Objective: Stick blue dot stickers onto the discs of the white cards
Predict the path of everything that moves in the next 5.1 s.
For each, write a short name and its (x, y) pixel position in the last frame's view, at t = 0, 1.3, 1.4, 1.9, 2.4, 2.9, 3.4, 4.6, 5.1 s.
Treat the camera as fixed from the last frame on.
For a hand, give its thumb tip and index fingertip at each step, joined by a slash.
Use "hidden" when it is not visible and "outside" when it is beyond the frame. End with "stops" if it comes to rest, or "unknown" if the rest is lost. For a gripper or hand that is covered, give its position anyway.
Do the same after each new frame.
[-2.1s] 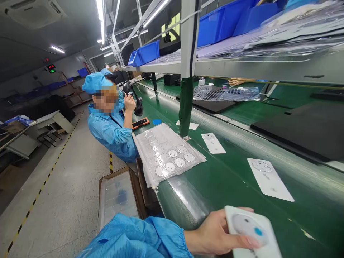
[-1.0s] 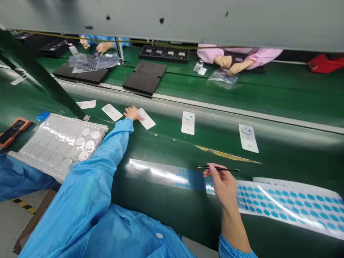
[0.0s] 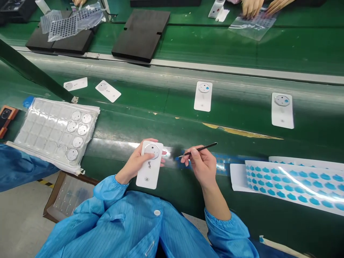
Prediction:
white card with disc: (149, 165) (147, 176) (147, 176) (149, 176) (150, 173) (152, 173) (144, 164) (196, 104) (196, 104)
white card with disc: (108, 91) (108, 91) (108, 91) (108, 91) (108, 91) (108, 91) (108, 91) (133, 90) (130, 131)
black tweezers: (198, 150) (182, 153) (182, 153) (183, 154) (176, 155) (172, 155) (168, 158) (201, 146) (194, 150)
blue dot sticker: hidden (157, 164) (157, 164) (159, 163) (156, 158) hidden hidden (199, 97) (199, 97)
left hand: (157, 155)/(156, 141) (161, 167)/(162, 154) (161, 166)/(162, 154) (162, 165)/(161, 153) (158, 160)/(156, 146) (160, 165)/(157, 149) (148, 148)/(142, 138) (138, 89)/(124, 74) (134, 119)/(137, 123)
right hand: (191, 148)/(187, 153) (171, 153)/(169, 157) (171, 154)/(169, 157) (171, 155)/(170, 158) (168, 158)/(165, 153) (158, 158)/(159, 157) (155, 164)/(156, 156) (191, 149)/(188, 150) (187, 152)/(185, 154)

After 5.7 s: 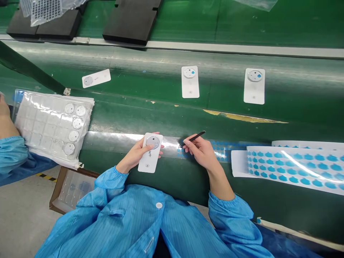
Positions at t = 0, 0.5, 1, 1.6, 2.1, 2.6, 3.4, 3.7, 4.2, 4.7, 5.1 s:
white card with disc: (150, 153) (149, 158) (150, 167) (149, 169) (148, 168) (146, 168) (144, 165) (146, 165) (148, 166) (138, 152) (171, 85)
black tweezers: (193, 138) (196, 140) (185, 143) (186, 143) (186, 143) (185, 143) (177, 145) (170, 146) (169, 146) (160, 154) (191, 93)
blue dot sticker: hidden hidden (157, 158) (157, 160) (156, 159) (154, 159) (150, 153) (151, 153) (152, 153) (163, 106) (172, 68)
left hand: (155, 145)/(158, 134) (157, 149)/(159, 138) (165, 158)/(162, 149) (166, 161)/(163, 151) (165, 160)/(163, 151) (164, 159)/(162, 151) (158, 155)/(157, 140) (158, 157)/(156, 143) (157, 155)/(155, 148) (144, 136)/(144, 135) (138, 101)/(133, 89)
right hand: (184, 141)/(184, 143) (188, 141)/(188, 144) (174, 145)/(174, 148) (175, 144)/(174, 148) (174, 144)/(173, 148) (172, 145)/(173, 148) (169, 147)/(166, 144) (157, 151)/(158, 151) (158, 152)/(158, 150) (151, 159)/(155, 164) (176, 96)/(178, 107)

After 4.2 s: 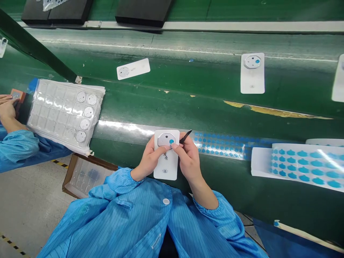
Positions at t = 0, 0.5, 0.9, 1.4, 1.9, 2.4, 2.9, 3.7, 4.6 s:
white card with disc: (167, 155) (156, 140) (201, 63) (227, 53) stops
white card with disc: (133, 69) (133, 69) (133, 69) (141, 61) (138, 94) (171, 134) (172, 152) (177, 156) (184, 163)
black tweezers: (185, 138) (174, 146) (217, 77) (240, 94) (212, 137) (214, 138) (216, 135) (224, 142) (217, 140)
blue dot sticker: (171, 141) (188, 87) (203, 40) (235, 40) stops
blue dot sticker: hidden hidden hidden hidden hidden hidden hidden (194, 153) (184, 152)
left hand: (171, 146)/(168, 139) (158, 126)/(156, 125) (151, 89)/(146, 76) (135, 79)/(125, 63) (120, 78)/(125, 83) (164, 128)/(166, 113) (181, 146)/(178, 141) (183, 149)/(180, 142) (189, 155)/(184, 146)
right hand: (172, 143)/(171, 141) (164, 150)/(167, 156) (198, 80)/(197, 95) (229, 94)/(216, 102) (203, 139)/(197, 141) (204, 140)/(200, 143) (206, 137)/(201, 139) (212, 141)/(204, 145) (202, 141)/(196, 145)

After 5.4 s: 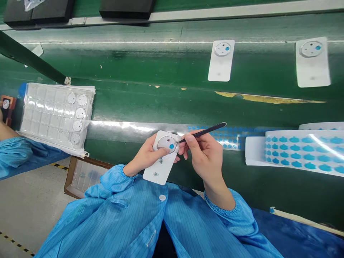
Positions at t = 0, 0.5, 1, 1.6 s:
white card with disc: (162, 158) (162, 156) (163, 153) (152, 148)
black tweezers: (202, 133) (217, 138) (182, 134) (177, 141)
blue dot sticker: (171, 146) (170, 143) (168, 140) hidden
left hand: (176, 149)/(173, 140) (172, 142)/(170, 138) (167, 146)/(165, 132) (154, 134)/(154, 131)
right hand: (187, 135)/(183, 139) (199, 138)/(192, 139) (167, 141)/(169, 136) (164, 149)/(163, 143)

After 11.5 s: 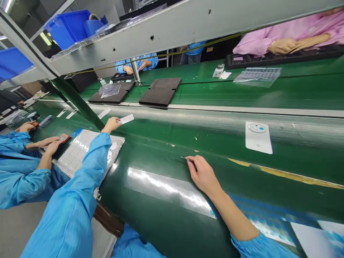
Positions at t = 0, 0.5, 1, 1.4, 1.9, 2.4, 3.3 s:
white card with disc: (125, 120) (128, 125) (131, 133) (179, 185) (190, 201) stops
black tweezers: (189, 160) (194, 160) (229, 174) (227, 179) (231, 183) (222, 186) (223, 186)
blue dot sticker: hidden hidden hidden hidden (205, 190) (197, 193) (197, 193)
right hand: (189, 162)/(184, 161) (193, 160)/(190, 155) (217, 171)/(215, 173) (215, 177)/(216, 183) (222, 179)/(218, 185) (210, 183)/(209, 190) (210, 183)/(208, 189)

